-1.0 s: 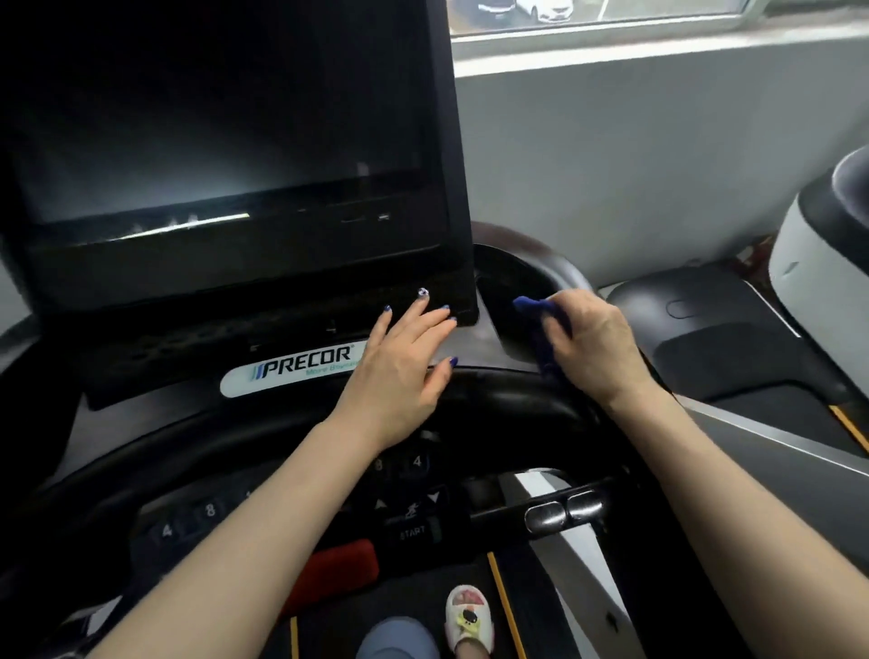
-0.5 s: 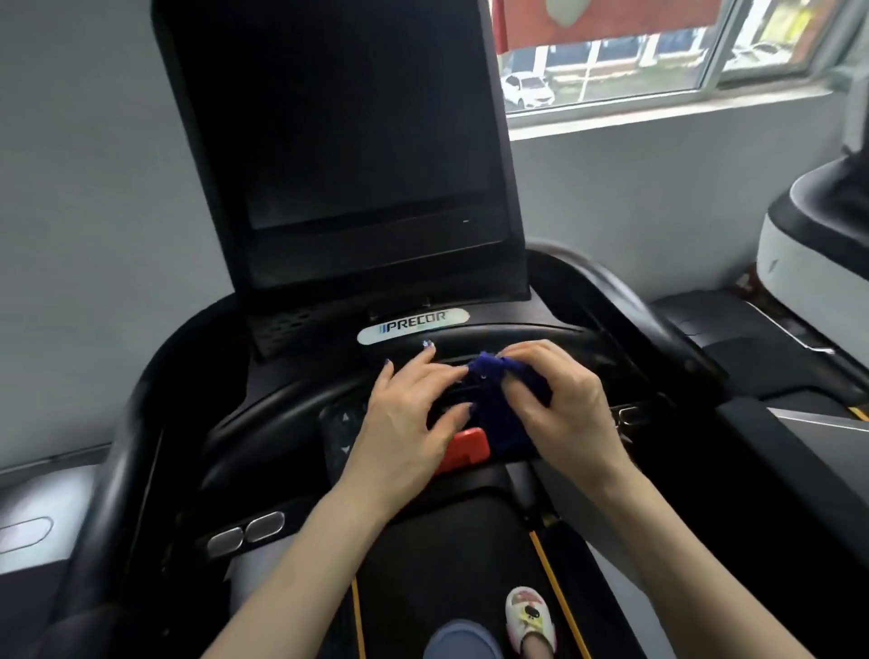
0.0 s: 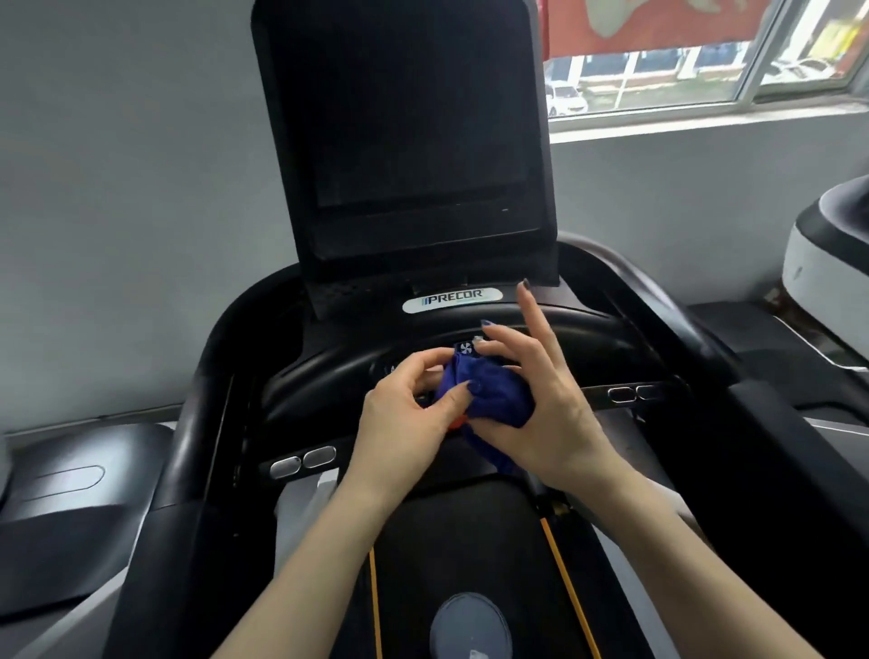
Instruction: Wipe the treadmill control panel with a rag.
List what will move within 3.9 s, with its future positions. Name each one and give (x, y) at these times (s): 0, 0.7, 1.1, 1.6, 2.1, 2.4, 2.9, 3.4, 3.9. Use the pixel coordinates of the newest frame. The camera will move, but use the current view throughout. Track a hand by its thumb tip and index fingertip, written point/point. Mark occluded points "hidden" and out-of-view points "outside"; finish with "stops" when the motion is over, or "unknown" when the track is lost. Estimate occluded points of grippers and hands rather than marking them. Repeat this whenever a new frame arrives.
blue rag: (489, 398) (550, 463) (561, 529) (460, 573) (425, 583) (466, 590) (483, 630) outside (464, 606)
left hand: (467, 385)/(462, 354) (517, 451)/(532, 416) (504, 510)/(517, 467) (440, 542)/(455, 498) (386, 582)/(393, 537) (396, 600)/(413, 600) (478, 641)/(456, 634) outside (455, 638)/(454, 624)
right hand: (464, 413)/(486, 324) (546, 470)/(536, 447) (547, 534)/(536, 495) (476, 566)/(456, 546) (459, 556)/(452, 564) (457, 547)/(447, 554) (486, 598)/(477, 587) outside (485, 608)/(479, 593)

